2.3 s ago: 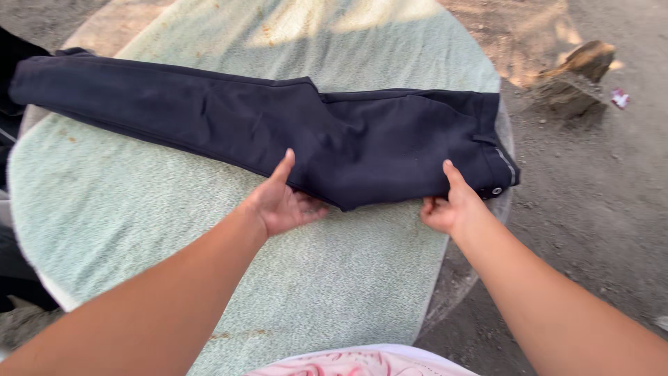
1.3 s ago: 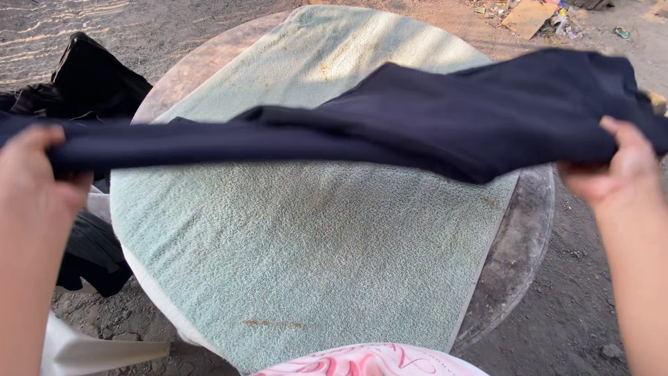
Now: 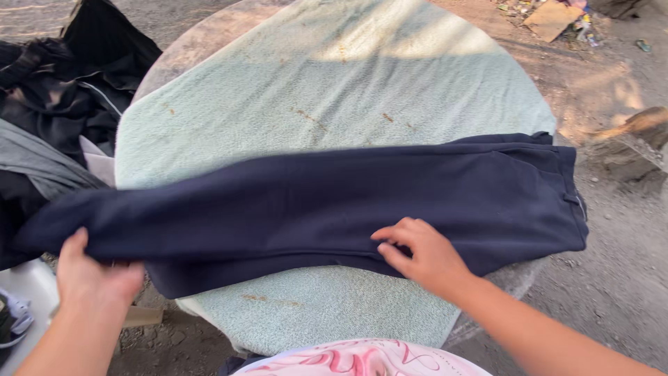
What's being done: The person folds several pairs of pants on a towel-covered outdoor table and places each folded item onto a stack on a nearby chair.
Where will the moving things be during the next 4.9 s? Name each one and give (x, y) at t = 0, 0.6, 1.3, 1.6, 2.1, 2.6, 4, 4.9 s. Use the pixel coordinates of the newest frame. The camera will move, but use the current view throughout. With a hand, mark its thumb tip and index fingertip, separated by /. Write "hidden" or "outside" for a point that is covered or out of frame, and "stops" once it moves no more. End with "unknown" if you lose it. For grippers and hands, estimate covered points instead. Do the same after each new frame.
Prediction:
navy blue pants: (318, 209) (367, 207) (378, 225) (358, 171) (368, 151) (346, 148) (435, 176) (436, 170)
left hand: (86, 233)/(104, 213) (87, 247)/(42, 249) (155, 231)/(158, 217) (140, 125)/(128, 129) (194, 213)/(218, 231) (144, 129)/(151, 131) (443, 131)/(389, 112) (355, 184)/(331, 186)
right hand: (382, 252)/(377, 238) (456, 146)/(455, 131) (520, 176)/(538, 162) (533, 118)/(564, 100) (375, 214)/(371, 191) (386, 192)/(379, 184) (497, 179)/(464, 191) (548, 167)/(554, 177)

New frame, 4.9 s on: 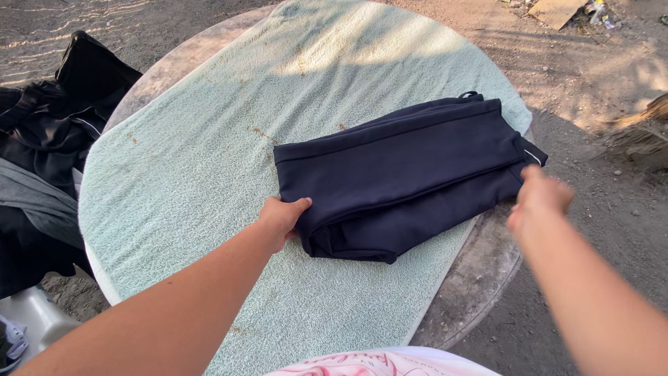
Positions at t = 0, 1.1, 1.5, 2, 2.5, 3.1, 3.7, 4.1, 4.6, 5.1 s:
navy blue pants: (402, 178) (233, 239) (292, 227) (293, 215) (185, 313) outside outside outside outside outside
left hand: (309, 199)/(292, 202) (147, 202)/(150, 195) (356, 186)/(316, 158) (269, 256)/(266, 268) outside/(160, 356) outside outside outside outside outside
right hand: (525, 166)/(535, 175) (391, 223)/(389, 225) (427, 245)/(426, 246) (335, 186)/(349, 204) (241, 272)/(252, 273) outside outside outside outside outside/(13, 192)

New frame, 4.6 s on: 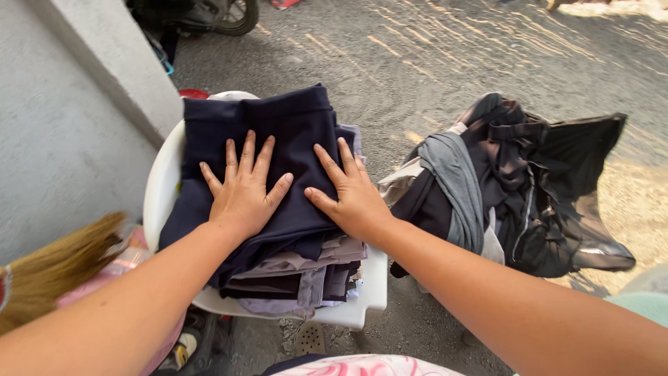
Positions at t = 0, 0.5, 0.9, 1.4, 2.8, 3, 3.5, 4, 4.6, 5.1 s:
gray pinstriped pants: (457, 188) (457, 188) (457, 188) (443, 171) outside outside outside outside outside outside
left hand: (291, 178)/(269, 137) (432, 160)/(421, 129) (429, 181)/(411, 165) (425, 141)/(416, 163) outside outside outside outside outside outside
right hand: (307, 191)/(316, 145) (427, 200)/(429, 199) (441, 172)/(460, 171) (456, 159)/(456, 161) outside outside outside outside outside unknown

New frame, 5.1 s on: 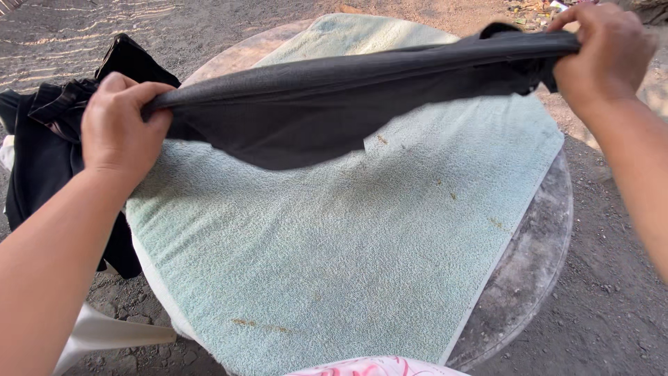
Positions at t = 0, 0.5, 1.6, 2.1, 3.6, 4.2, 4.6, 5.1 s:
gray pinstriped pants: (339, 99) (339, 229) (330, 232) (322, 233) (330, 216) (328, 223) (315, 226) (366, 223)
left hand: (166, 118)/(171, 101) (227, 297)/(230, 274) (87, 292)/(104, 294) (55, 289)/(73, 324) (120, 271)/(147, 285) (139, 266)/(164, 292) (53, 278)/(82, 267) (336, 192)/(311, 127)
right hand: (577, 61)/(560, 52) (554, 268)/(550, 237) (559, 257)/(584, 249) (519, 264)/(514, 267) (502, 240)/(495, 257) (516, 231)/(491, 241) (535, 231)/(531, 234) (510, 213)/(510, 213)

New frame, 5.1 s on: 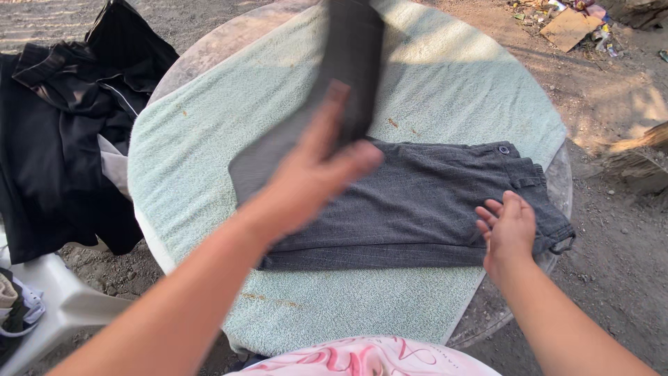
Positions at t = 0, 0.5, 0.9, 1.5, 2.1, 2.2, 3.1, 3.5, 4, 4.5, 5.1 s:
gray pinstriped pants: (376, 198) (400, 209) (409, 212) (413, 205) (392, 197) (390, 199) (452, 202) (486, 184) (471, 193) (453, 236) (428, 247)
left hand: (364, 159)/(335, 97) (291, 232)/(257, 215) (297, 249)/(285, 234) (299, 254)/(283, 233) (281, 247)/(274, 246) (281, 252)/(273, 252) (357, 180)/(355, 164) (594, 162)/(604, 118) (459, 230)/(419, 211) (420, 275)/(405, 236) (385, 292)/(387, 286)
right hand: (509, 194)/(506, 195) (460, 173)/(462, 185) (531, 213)/(552, 215) (292, 165)/(303, 154) (297, 136)/(304, 139) (297, 136)/(304, 138) (434, 191)/(437, 172) (540, 187)/(556, 172) (545, 168)/(546, 175) (544, 183)/(553, 169) (403, 155)/(404, 156)

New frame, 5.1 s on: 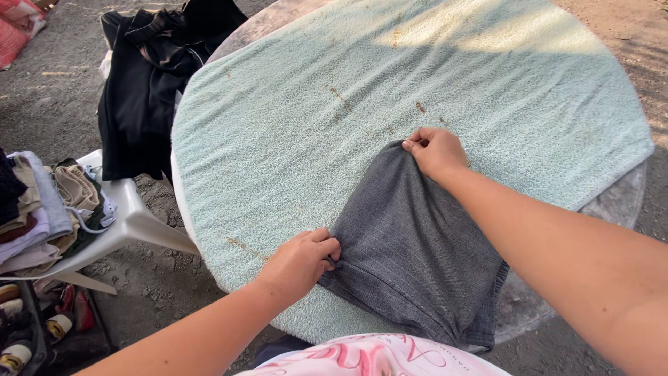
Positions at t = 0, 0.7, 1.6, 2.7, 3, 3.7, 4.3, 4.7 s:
gray pinstriped pants: (417, 245) (427, 248) (17, 208) outside outside outside outside outside
black pants: (136, 99) (136, 99) (136, 99) (136, 99) (136, 99) (136, 99) (136, 99) (160, 88)
left hand: (330, 265)/(333, 259) (372, 227)/(347, 202) outside/(13, 193) outside outside outside outside (40, 80)/(42, 84)
right hand: (405, 142)/(409, 144) (521, 258)/(536, 257) (159, 191)/(159, 198) outside outside outside (84, 80)/(100, 80) (153, 56)/(164, 50)

